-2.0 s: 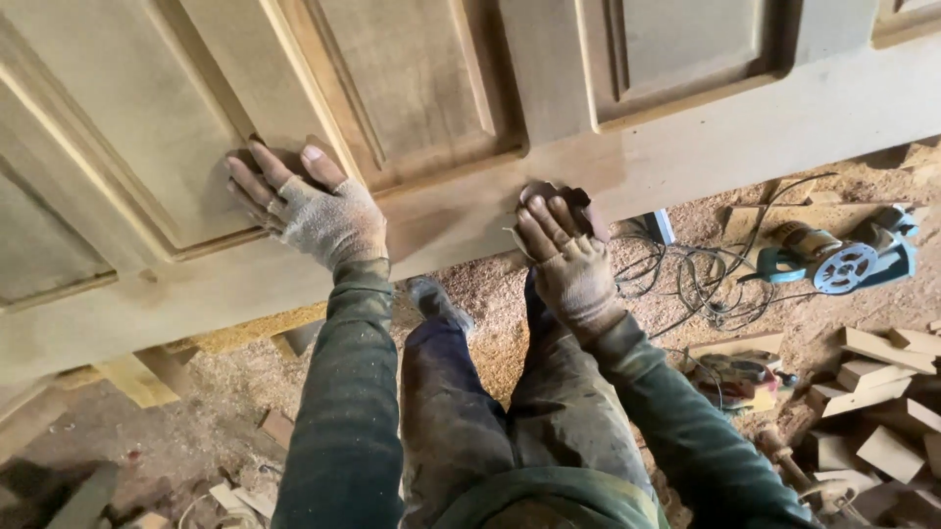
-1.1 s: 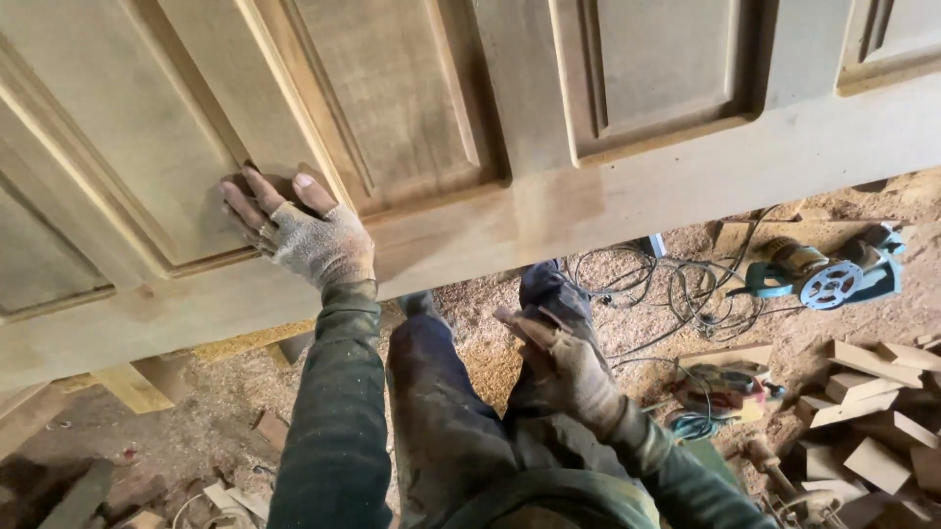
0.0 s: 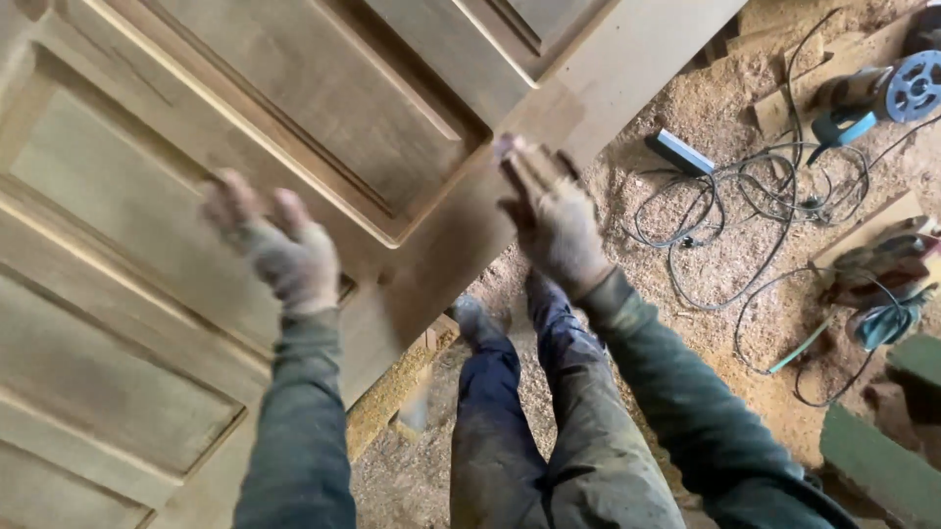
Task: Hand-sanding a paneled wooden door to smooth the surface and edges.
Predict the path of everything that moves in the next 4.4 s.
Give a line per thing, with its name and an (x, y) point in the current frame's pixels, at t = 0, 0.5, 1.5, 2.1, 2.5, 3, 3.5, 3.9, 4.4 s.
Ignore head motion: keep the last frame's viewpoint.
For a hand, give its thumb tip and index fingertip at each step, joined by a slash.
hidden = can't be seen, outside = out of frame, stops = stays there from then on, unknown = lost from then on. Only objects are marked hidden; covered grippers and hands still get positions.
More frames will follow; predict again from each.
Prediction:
reddish-brown sandpaper: (535, 168) (557, 88) (508, 179) (601, 71) (594, 115) (613, 84) (482, 170) (463, 169) (447, 187)
left hand: (301, 197)/(242, 171) (237, 173)/(192, 161) (241, 170)/(195, 153) (243, 169)/(197, 152) (241, 170)/(197, 153) (239, 170)/(196, 159) (237, 170)/(191, 154) (233, 169)/(184, 153) (229, 165)/(177, 149)
right hand: (498, 203)/(503, 161) (526, 139)/(521, 82) (503, 204)/(480, 150) (569, 135)/(556, 64) (563, 165)/(547, 115) (572, 133)/(580, 78) (463, 237)/(442, 166) (455, 213)/(435, 153) (417, 204)/(410, 176)

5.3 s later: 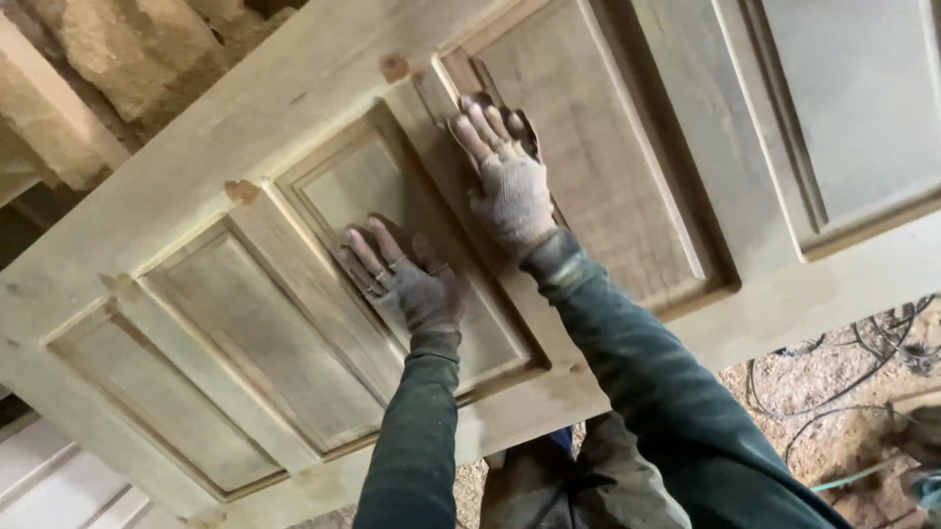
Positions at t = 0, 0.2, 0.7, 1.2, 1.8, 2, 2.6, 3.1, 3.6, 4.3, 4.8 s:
reddish-brown sandpaper: (494, 128) (491, 114) (647, 3) (740, 285) (728, 254) (737, 260) (444, 68) (453, 72) (454, 77) (724, 331) (597, 377)
left hand: (417, 238)/(371, 222) (410, 238)/(367, 221) (408, 238)/(363, 222) (412, 234)/(369, 218) (410, 236)/(369, 222) (409, 235)/(366, 220) (400, 236)/(357, 222) (401, 235)/(355, 219) (411, 235)/(360, 217) (420, 239)/(374, 230) (345, 338)/(307, 329)
right hand: (477, 198)/(457, 124) (485, 187)/(452, 119) (599, 61)/(588, 16) (698, 291)/(691, 272) (682, 263)/(676, 243) (693, 266)/(700, 247) (427, 92)/(429, 46) (438, 83)/(435, 33) (436, 94)/(437, 59) (679, 342)/(708, 312) (565, 402)/(559, 374)

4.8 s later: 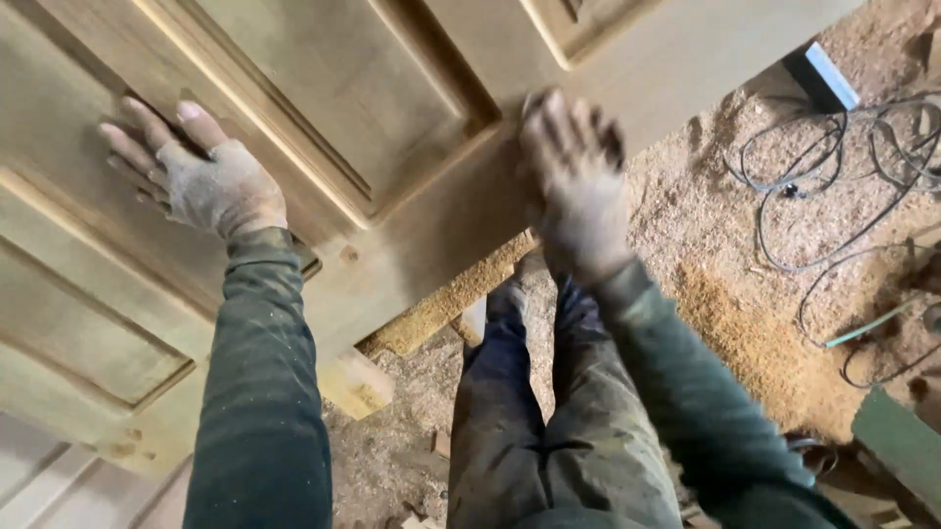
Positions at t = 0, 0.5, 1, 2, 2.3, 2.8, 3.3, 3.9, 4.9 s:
reddish-brown sandpaper: (573, 126) (560, 83) (571, 61) (545, 195) (539, 81) (562, 169) (577, 178) (572, 83) (517, 110)
right hand: (535, 185)/(517, 129) (505, 139)/(520, 80) (505, 134)/(521, 64) (520, 233)/(507, 174) (505, 146)/(501, 81) (524, 186)/(528, 135) (537, 204)/(537, 152) (524, 129)/(528, 69) (485, 166)/(472, 104)

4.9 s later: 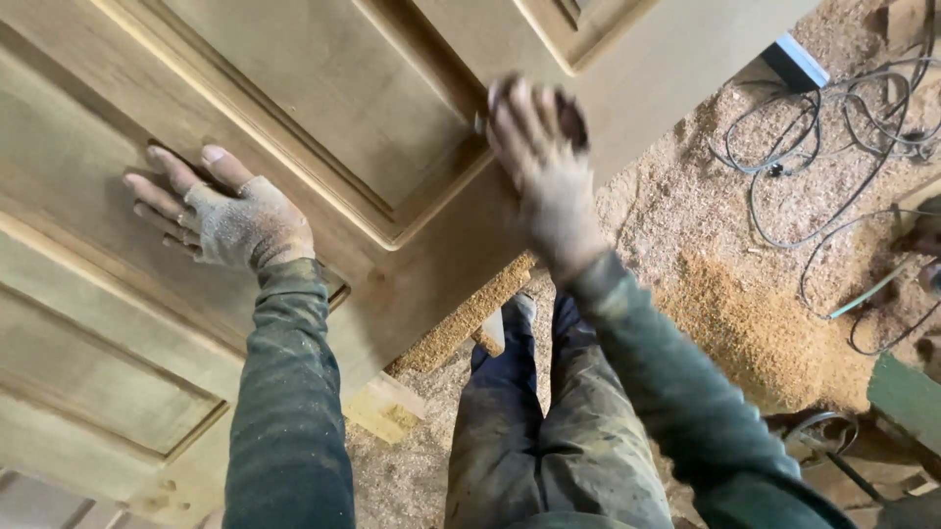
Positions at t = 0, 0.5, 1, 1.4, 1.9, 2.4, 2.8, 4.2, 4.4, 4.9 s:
reddish-brown sandpaper: (535, 115) (480, 207) (505, 187) (573, 181) outside outside outside outside outside outside
left hand: (207, 151)/(150, 150) (208, 149)/(149, 148) (206, 148)/(150, 148) (215, 148)/(148, 146) (195, 136)/(119, 140) (123, 64)/(83, 116) (113, 54)/(65, 109) (139, 82)/(98, 116) outside outside
right hand: (506, 171)/(493, 112) (489, 246)/(445, 199) (509, 225)/(471, 179) (543, 229)/(527, 183) outside outside outside (464, 19)/(438, 45) outside outside

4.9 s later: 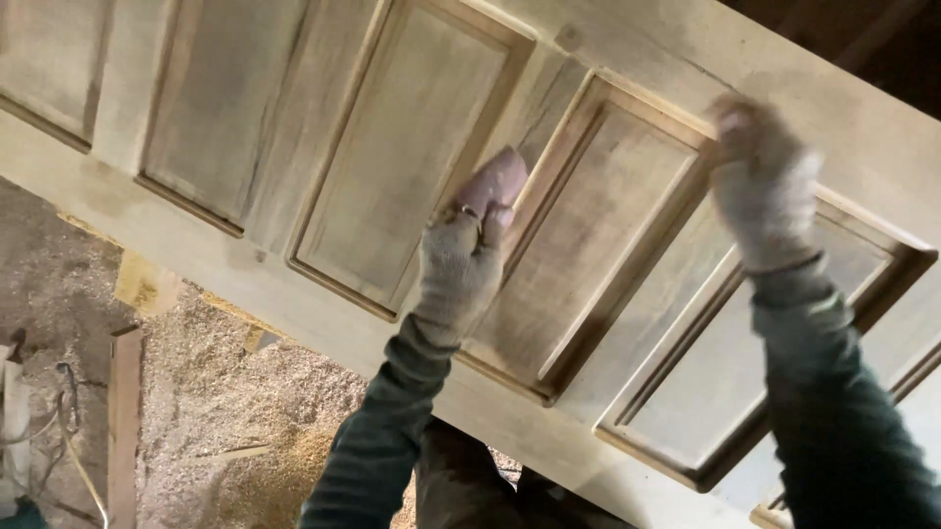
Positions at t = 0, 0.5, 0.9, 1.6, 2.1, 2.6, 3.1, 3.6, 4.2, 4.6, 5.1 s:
reddish-brown sandpaper: (493, 182) (514, 124) (552, 60) (548, 105) (555, 75) (565, 8) (570, 59) (563, 53) (553, 79) (543, 97) (561, 55)
left hand: (508, 213)/(493, 225) (544, 146)/(532, 110) (582, 98)/(574, 46) (575, 134)/(573, 77) (578, 109)/(572, 56) (599, 46)/outside (598, 73)/(579, 29) (589, 79)/(575, 22) (582, 98)/(579, 43) (572, 114)/(565, 62) (582, 77)/(578, 28)
right hand: (727, 130)/(698, 127) (804, 92)/(833, 51) (808, 88)/(831, 54) (810, 87)/(835, 55) (810, 83)/(830, 53) (809, 84)/(830, 54) (808, 80)/(834, 48) (807, 88)/(830, 51) (808, 83)/(833, 48) (809, 80)/(832, 50) (804, 79)/(827, 54)

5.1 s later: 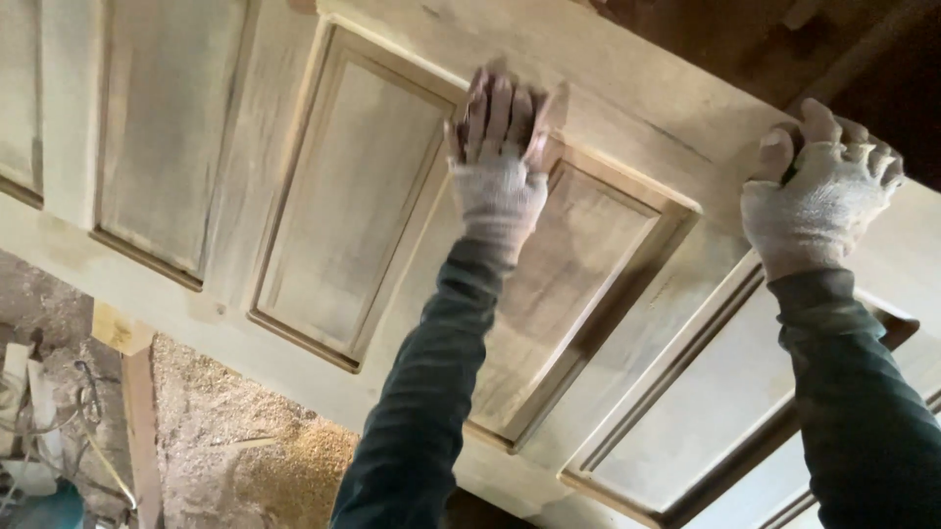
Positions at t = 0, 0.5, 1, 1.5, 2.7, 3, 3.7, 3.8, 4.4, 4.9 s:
reddish-brown sandpaper: (507, 109) (503, 65) (497, 134) (490, 150) (479, 165) (502, 60) (499, 131) (513, 62) (508, 134) (464, 284)
left hand: (534, 129)/(523, 82) (539, 103)/(528, 50) (526, 150)/(516, 100) (524, 172)/(516, 125) (501, 196)/(508, 134) (535, 106)/(529, 47) (532, 162)/(532, 108) (540, 113)/(551, 51) (530, 161)/(535, 102) (488, 301)/(496, 263)

